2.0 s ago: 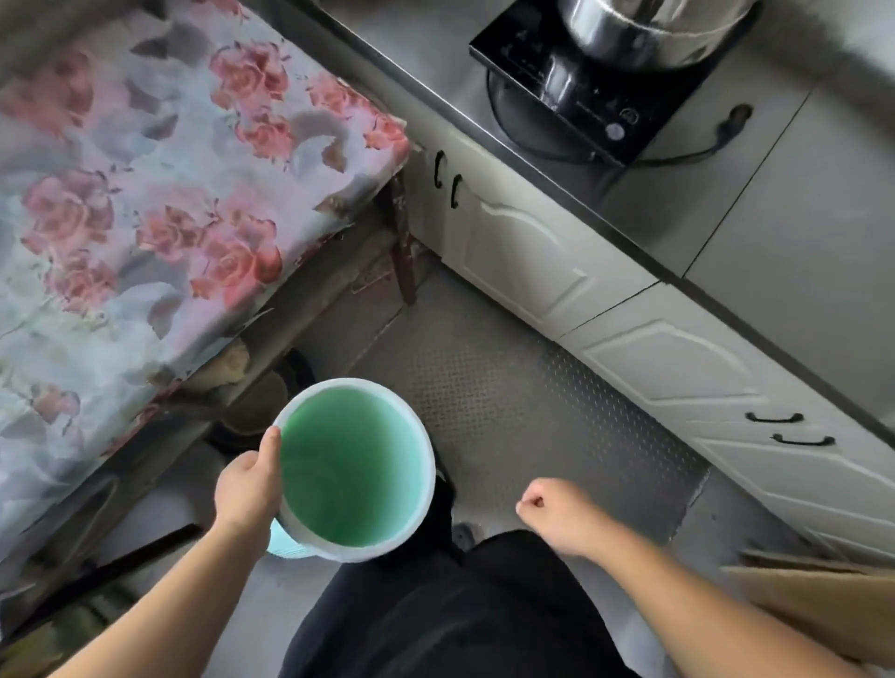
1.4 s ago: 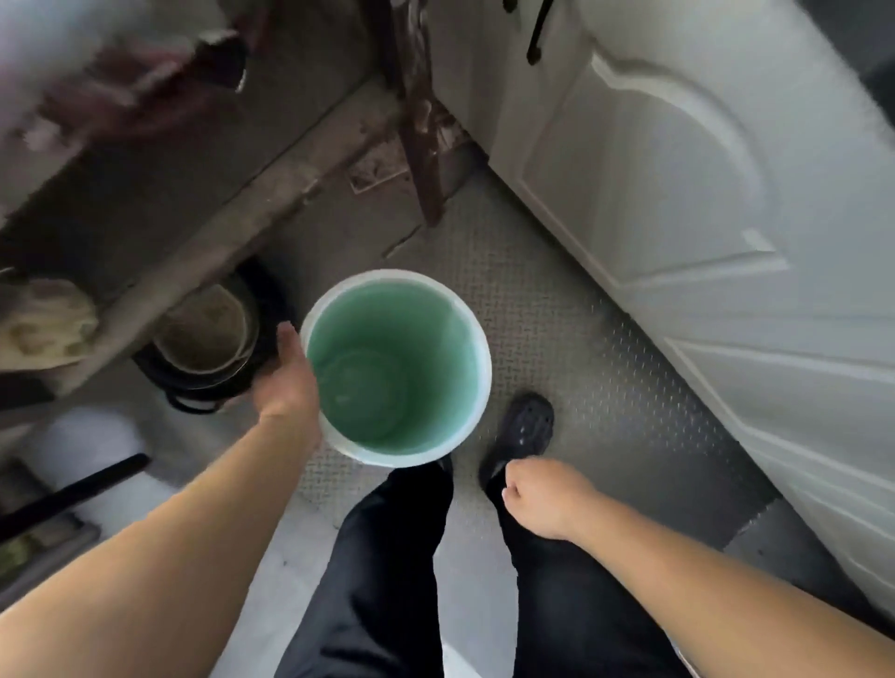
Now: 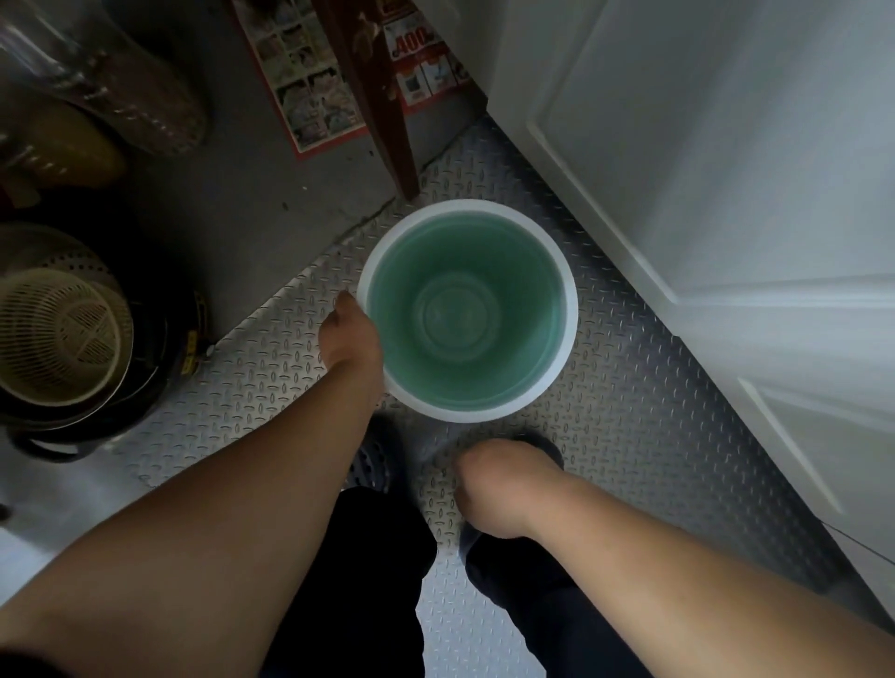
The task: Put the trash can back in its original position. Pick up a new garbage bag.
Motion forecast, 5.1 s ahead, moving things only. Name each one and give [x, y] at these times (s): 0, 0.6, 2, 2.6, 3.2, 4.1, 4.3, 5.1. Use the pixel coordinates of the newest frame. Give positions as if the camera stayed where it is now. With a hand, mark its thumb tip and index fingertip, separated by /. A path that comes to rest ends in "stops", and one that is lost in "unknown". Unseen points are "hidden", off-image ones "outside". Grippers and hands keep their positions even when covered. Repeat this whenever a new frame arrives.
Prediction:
left hand: [338, 296]/[369, 315] [345, 403]/[340, 422] unknown
right hand: [470, 488]/[478, 493] [490, 540]/[504, 555] unknown

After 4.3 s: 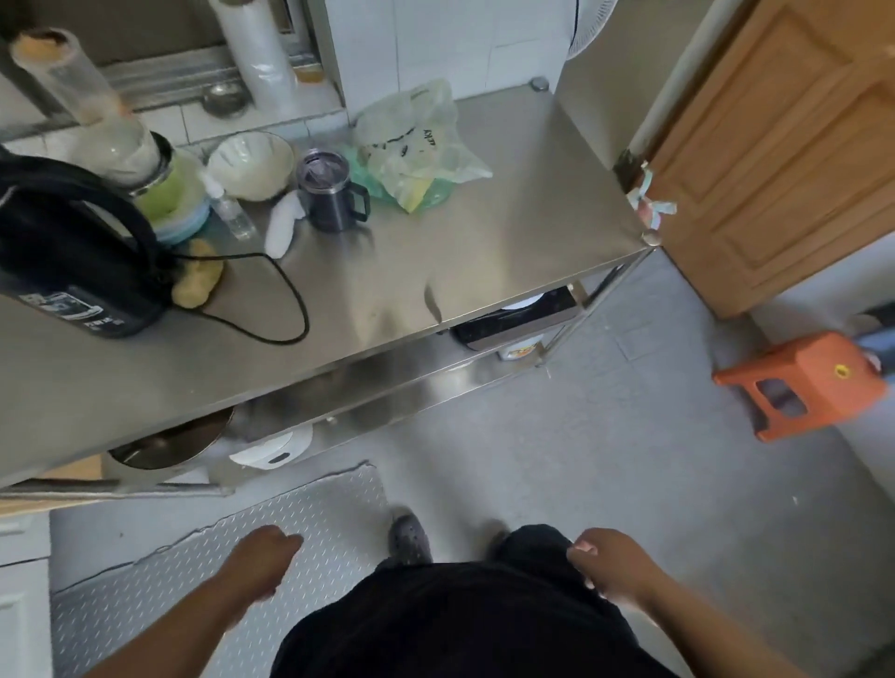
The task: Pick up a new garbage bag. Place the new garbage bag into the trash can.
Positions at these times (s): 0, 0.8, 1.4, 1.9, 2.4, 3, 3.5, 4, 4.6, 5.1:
translucent yellowish printed garbage bag: [415, 147] [415, 147] [415, 147] [410, 131] [443, 80] [360, 226] [372, 520] [365, 545] outside outside
left hand: [293, 545]/[280, 559] [446, 358]/[443, 368] [414, 362]/[409, 373] [407, 388]/[409, 400] [452, 360]/[459, 368] [501, 461]/[513, 466] outside outside outside outside
right hand: [576, 554]/[580, 571] [635, 327]/[645, 339] [419, 171]/[415, 141] [438, 110]/[444, 119] outside/[484, 8] [356, 189]/[387, 163] [356, 538]/[374, 524] [317, 574]/[332, 562] outside outside

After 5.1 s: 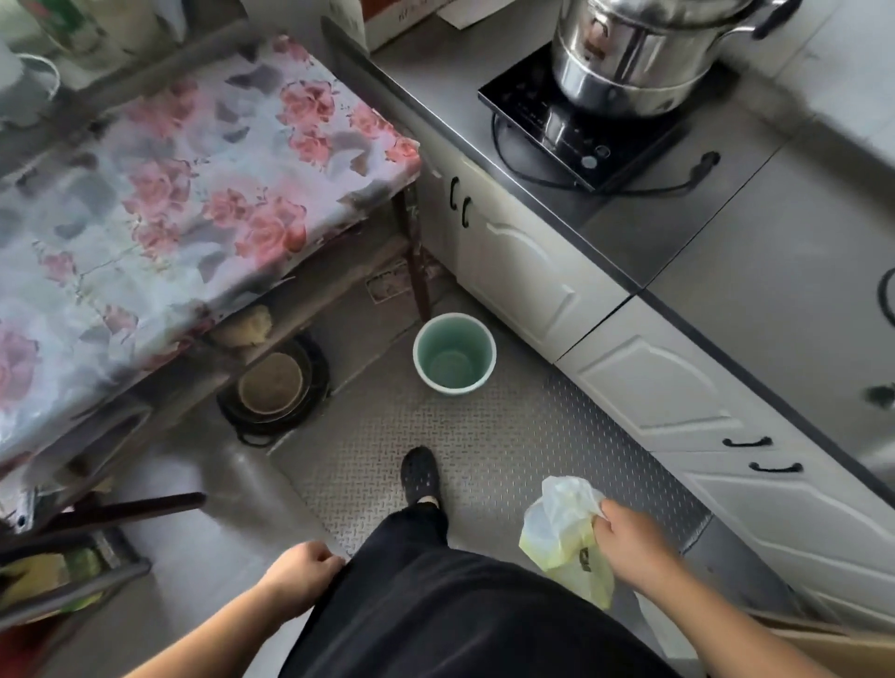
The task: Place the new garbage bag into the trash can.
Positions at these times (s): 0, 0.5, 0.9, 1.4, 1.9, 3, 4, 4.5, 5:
translucent yellowish printed garbage bag: [568, 538] [553, 365] [525, 268] [475, 266] [422, 259] [430, 303] [448, 286] [444, 301] [461, 328]
left hand: [337, 564]/[330, 582] [451, 355]/[437, 359] [502, 285]/[511, 288] [405, 244]/[407, 254] [410, 209]/[409, 212] [369, 300]/[354, 300] [355, 319]/[362, 306] [353, 285]/[383, 286] [417, 342]/[417, 334]
right hand: [602, 517]/[607, 541] [581, 353]/[582, 371] [552, 256]/[537, 260] [543, 224]/[544, 220] [436, 295]/[447, 305] [485, 297]/[493, 295] [530, 264]/[517, 265] [529, 288]/[534, 301] [512, 337]/[497, 334]

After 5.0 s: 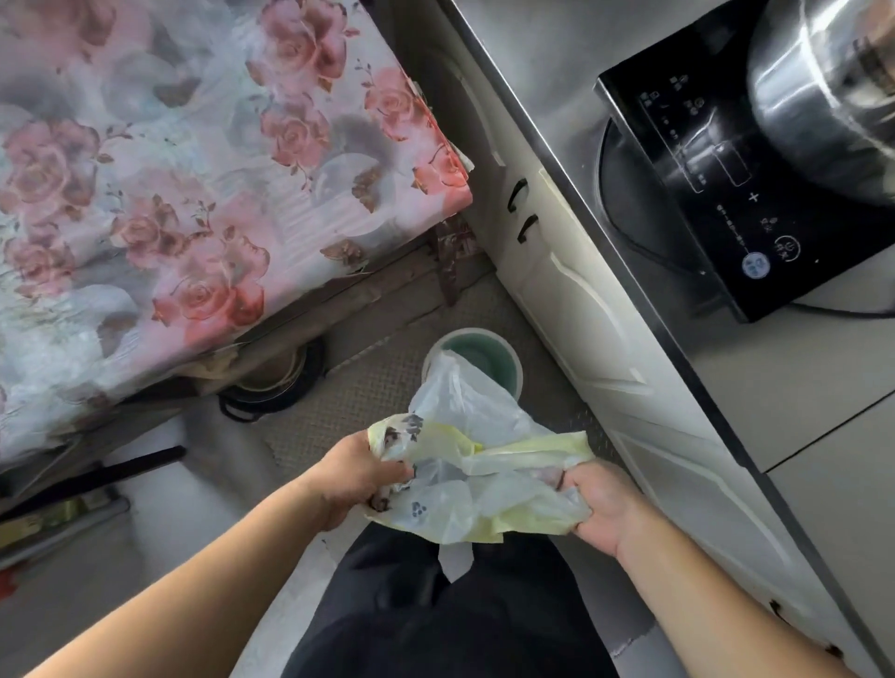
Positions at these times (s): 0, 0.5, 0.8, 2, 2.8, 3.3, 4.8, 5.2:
translucent yellowish printed garbage bag: [475, 468] [471, 441] [474, 418] [470, 389] [467, 389] [468, 390] [466, 398] [468, 387]
left hand: [409, 480]/[414, 456] [425, 415]/[420, 401] [427, 390]/[428, 381] [442, 361]/[448, 357] [432, 376]/[427, 371] [428, 391]/[423, 390] [417, 410]/[417, 411] [403, 367]/[419, 380]
right hand: [546, 501]/[526, 469] [501, 446]/[500, 436] [500, 407]/[505, 419] [496, 371]/[492, 384] [498, 398]/[507, 392] [504, 424]/[504, 416] [506, 419]/[507, 419] [522, 393]/[518, 394]

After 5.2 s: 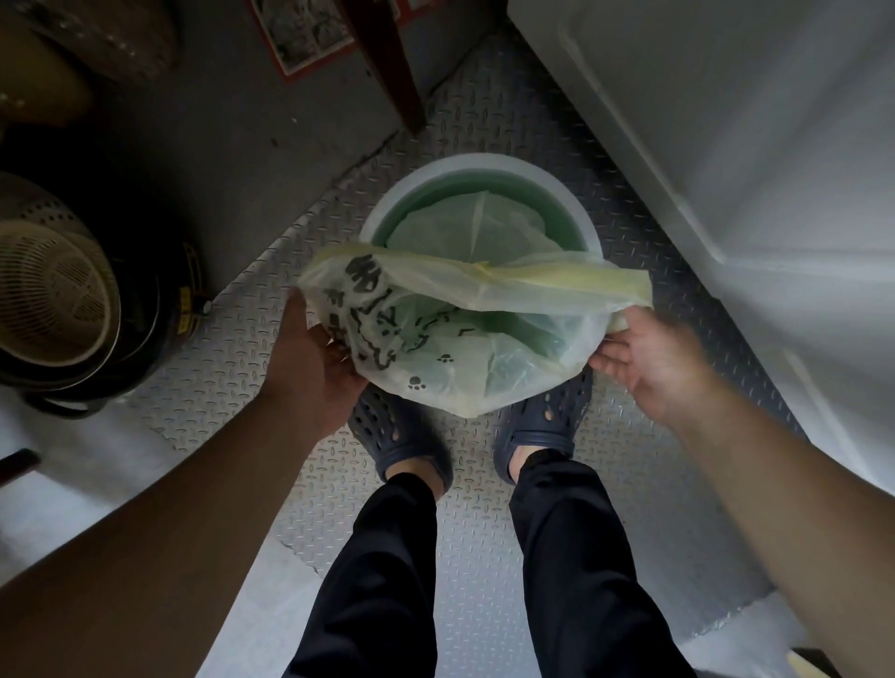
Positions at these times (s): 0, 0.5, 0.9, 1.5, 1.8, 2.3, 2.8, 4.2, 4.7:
translucent yellowish printed garbage bag: [473, 310] [478, 310] [475, 312] [477, 287] [478, 299] [480, 292] [479, 293] [487, 282] [484, 284]
left hand: [304, 287]/[360, 306] [344, 240]/[343, 227] [366, 245]/[362, 240] [391, 172]/[395, 154] [397, 193]/[408, 196] [340, 236]/[339, 238] [360, 212]/[391, 233] [377, 207]/[401, 236] [376, 207]/[395, 234]
right hand: [604, 309]/[590, 308] [611, 280]/[620, 231] [583, 263]/[581, 256] [569, 180]/[570, 186] [549, 209]/[544, 215] [604, 216]/[608, 219] [459, 297]/[459, 305] [439, 305]/[442, 319] [439, 321]/[443, 336]

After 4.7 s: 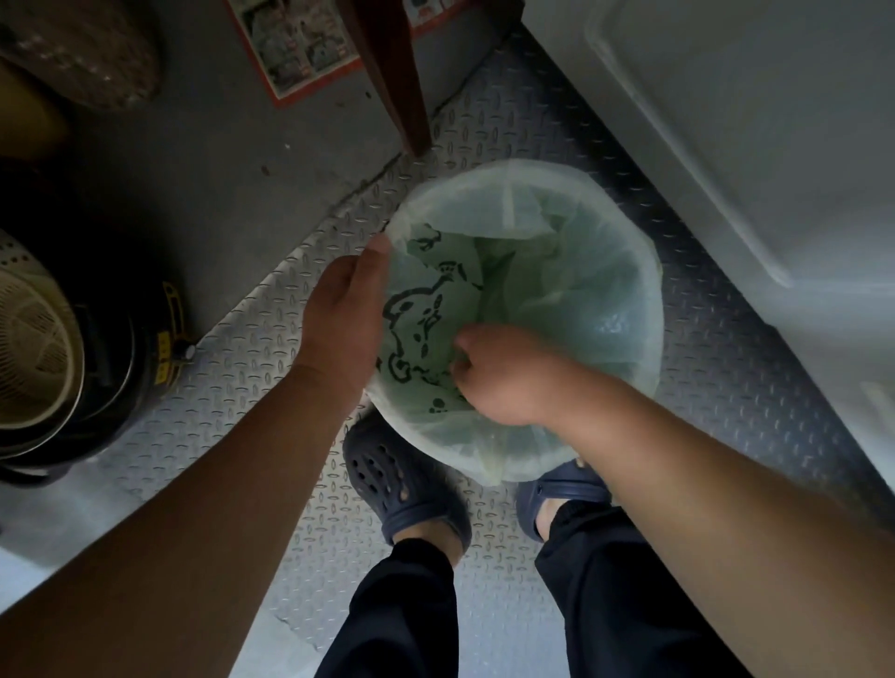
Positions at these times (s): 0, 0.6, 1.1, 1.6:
left hand: [380, 229]/[403, 261] [381, 313]/[397, 309] [372, 331]/[398, 327] [417, 421]/[426, 406]
right hand: [457, 361]/[461, 379] [644, 265]/[638, 252] [641, 285]/[611, 293] [582, 412]/[576, 402]

